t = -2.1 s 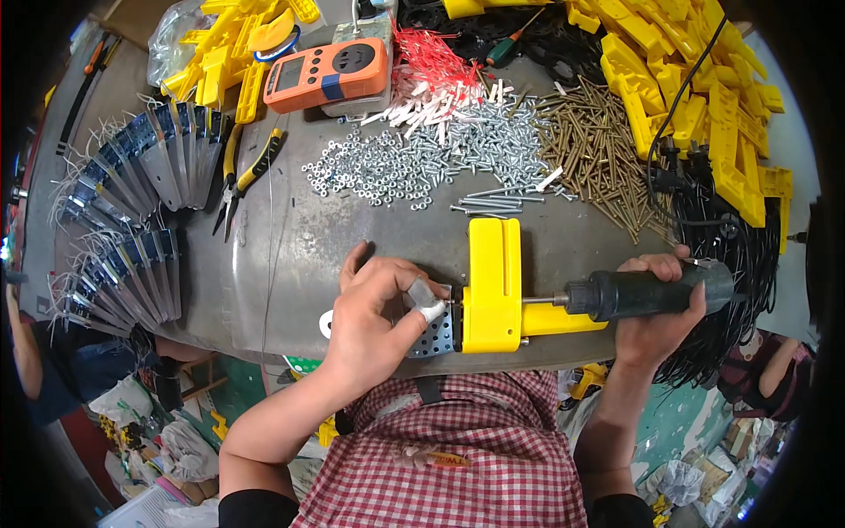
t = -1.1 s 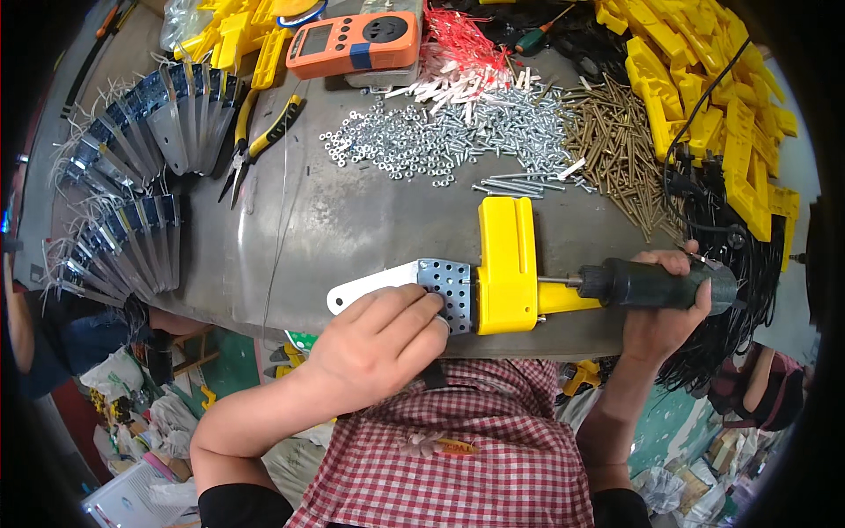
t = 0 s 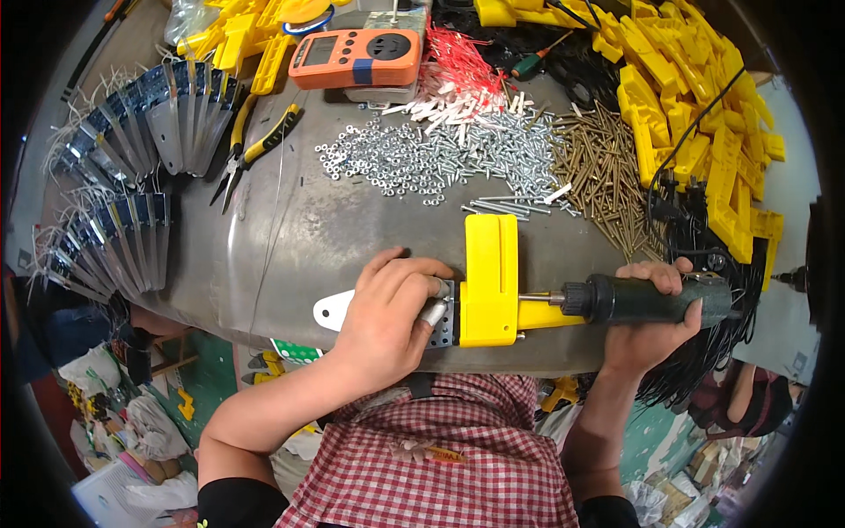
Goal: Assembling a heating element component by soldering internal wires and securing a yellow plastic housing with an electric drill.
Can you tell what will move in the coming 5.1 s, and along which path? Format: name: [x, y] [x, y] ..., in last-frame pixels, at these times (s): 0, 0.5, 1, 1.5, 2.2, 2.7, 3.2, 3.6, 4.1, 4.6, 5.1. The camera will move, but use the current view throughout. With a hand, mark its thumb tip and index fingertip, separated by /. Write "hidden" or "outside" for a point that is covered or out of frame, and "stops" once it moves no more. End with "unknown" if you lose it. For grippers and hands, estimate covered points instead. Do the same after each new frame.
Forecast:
dark green electric screwdriver: [640, 300] [644, 301] [656, 336] [653, 334] [639, 334] [638, 335] [638, 332] [637, 332] [633, 331] [633, 335] [629, 337]
left hand: [427, 307]/[434, 292] [429, 312]/[445, 292] [459, 333]/[443, 246] [457, 335]/[450, 256] [455, 330]/[449, 256] [431, 244]/[426, 216] [424, 228]/[435, 216] [413, 232]/[418, 212] [417, 262]/[417, 256] [425, 328]/[418, 327] [423, 336]/[433, 322]
right hand: [698, 303]/[688, 264] [703, 303]/[695, 262] [715, 330]/[706, 286] [710, 333]/[702, 288] [698, 332]/[689, 286] [692, 341]/[684, 290] [694, 336]/[685, 286] [692, 332]/[684, 283] [690, 330]/[680, 284] [688, 336]/[679, 297] [682, 339]/[674, 304]

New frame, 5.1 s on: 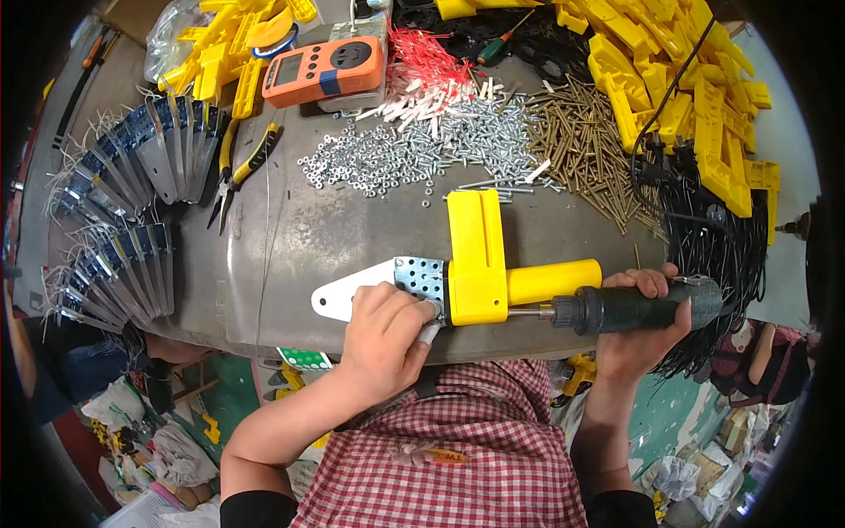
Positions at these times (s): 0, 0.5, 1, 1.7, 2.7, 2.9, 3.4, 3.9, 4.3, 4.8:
yellow housing with metal heating plate: [474, 290] [471, 284] [475, 283] [468, 292] [468, 292] [467, 306] [460, 298] [467, 288] [462, 290] [476, 313]
dark green electric screwdriver: [634, 308] [628, 307] [796, 206] [750, 194] stops
green sticker sheet: [305, 358] [305, 358] [305, 358] [310, 379] [299, 366] hidden hidden hidden [319, 373] [319, 373]
black power cord: hidden hidden hidden hidden hidden hidden hidden hidden [691, 263] [746, 290]
left hand: [424, 329]/[430, 314] [414, 327]/[421, 310] [420, 325]/[421, 302] [326, 372]/[322, 354] [310, 355]/[303, 324] [362, 325]/[378, 285] [397, 345]/[380, 290] [415, 338]/[423, 259] [405, 341]/[406, 256] [639, 310]/[643, 289]
right hand: [688, 303]/[675, 268] [686, 309]/[676, 264] [798, 196]/[796, 199] [333, 371]/[322, 357] [521, 218]/[522, 211] [548, 188]/[538, 173] [462, 92]/[466, 81] [672, 271]/[682, 259] [685, 256]/[697, 252] [763, 287]/[755, 264]

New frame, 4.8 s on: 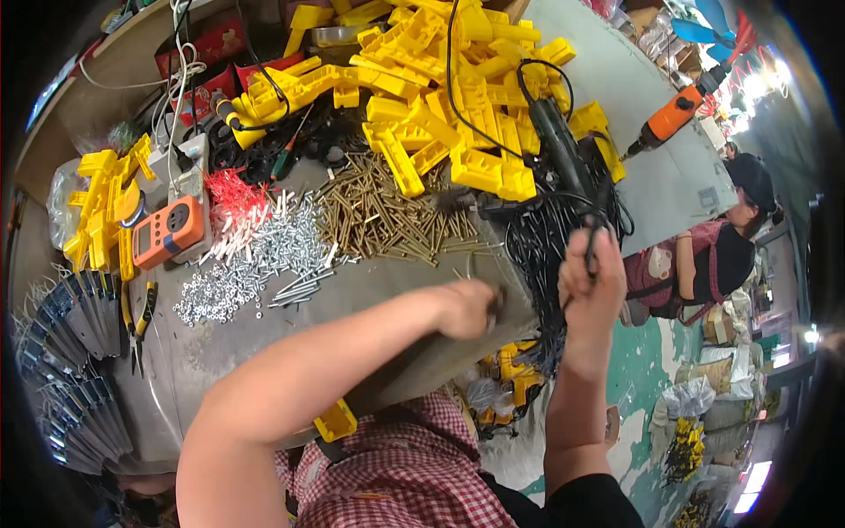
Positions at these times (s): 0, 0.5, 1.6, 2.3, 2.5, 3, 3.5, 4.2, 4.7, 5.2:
black power cord: [590, 244] [623, 184] [468, 260] [427, 267] [427, 266] [427, 268] [421, 264] [449, 257] [449, 259] [440, 259]
small white insulating sleeve: hidden hidden hidden hidden [280, 355] [275, 353] [289, 316] [308, 273] [310, 290] [323, 338]
left hand: [488, 320]/[491, 299] [493, 350]/[497, 317] [326, 262]/[324, 247] [309, 371]/[300, 354] [283, 361]/[278, 344] [290, 361]/[277, 348] [304, 359]/[299, 350] [258, 259]/[261, 240] [267, 272]/[263, 258] [280, 335]/[274, 321]
right hand: [603, 231]/[584, 217] [650, 156]/[636, 125] [359, 309]/[348, 291] [325, 333]/[326, 326] [328, 343]/[324, 332] [322, 351]/[322, 339] [329, 358]/[303, 316] [330, 284]/[321, 282] [322, 283]/[321, 286] [323, 328]/[321, 318]

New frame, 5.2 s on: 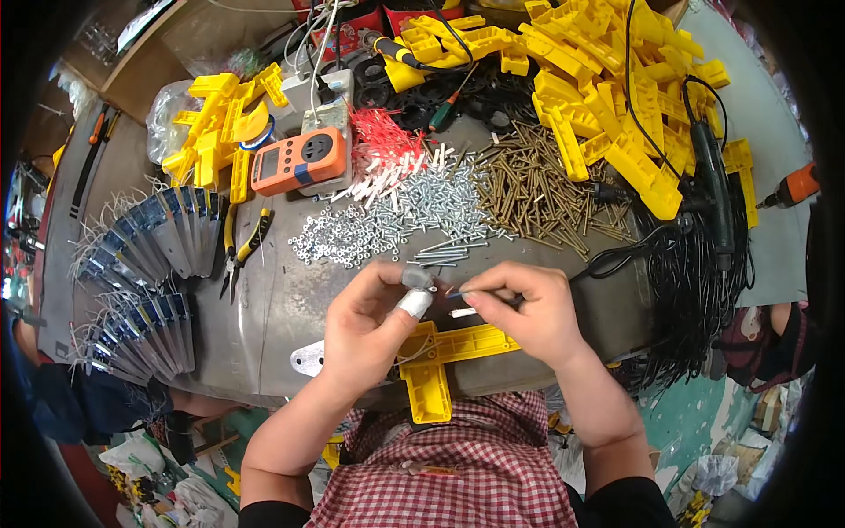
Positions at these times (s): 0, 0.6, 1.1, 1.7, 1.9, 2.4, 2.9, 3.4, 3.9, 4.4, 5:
black power cord: [607, 261] [606, 262] [598, 257] [600, 246] [600, 247] [601, 253] [592, 265] [573, 267] [558, 267] [555, 265] [547, 263]
short red wire: hidden hidden hidden hidden hidden [423, 256] [489, 223] [445, 284] [395, 308] [414, 337] [396, 325]
left hand: [421, 301]/[417, 283] [426, 311]/[429, 301] [439, 319]/[448, 302] [393, 190]/[389, 177] [384, 191]/[384, 179] [418, 277]/[412, 234] [471, 272]/[449, 211] [443, 304]/[437, 244] [391, 316]/[386, 301] [408, 340]/[400, 328] [421, 331]/[420, 318]
right hand: [467, 302]/[467, 291] [463, 309]/[458, 288] [472, 317]/[458, 281] [465, 279]/[459, 285] [466, 273]/[459, 276] [438, 260]/[439, 256] [480, 245]/[475, 237] [466, 273]/[461, 265] [452, 341]/[446, 334] [450, 322]/[448, 307] [449, 323]/[427, 303]

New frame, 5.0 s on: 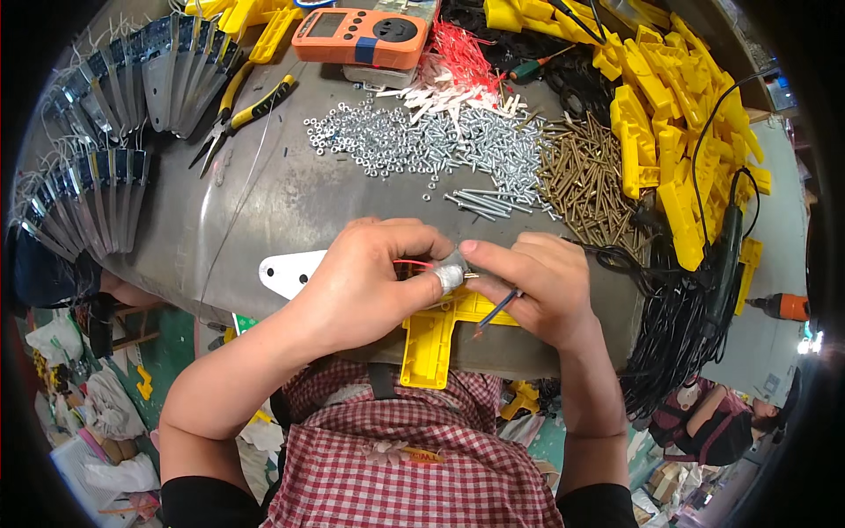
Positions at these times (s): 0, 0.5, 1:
short red wire: [415, 263] [414, 284] [375, 255]
left hand: [446, 280]/[445, 264] [420, 270]/[422, 254] [420, 255]/[421, 230]
right hand: [476, 282]/[468, 250] [477, 255]/[481, 243] [469, 258]/[463, 244]

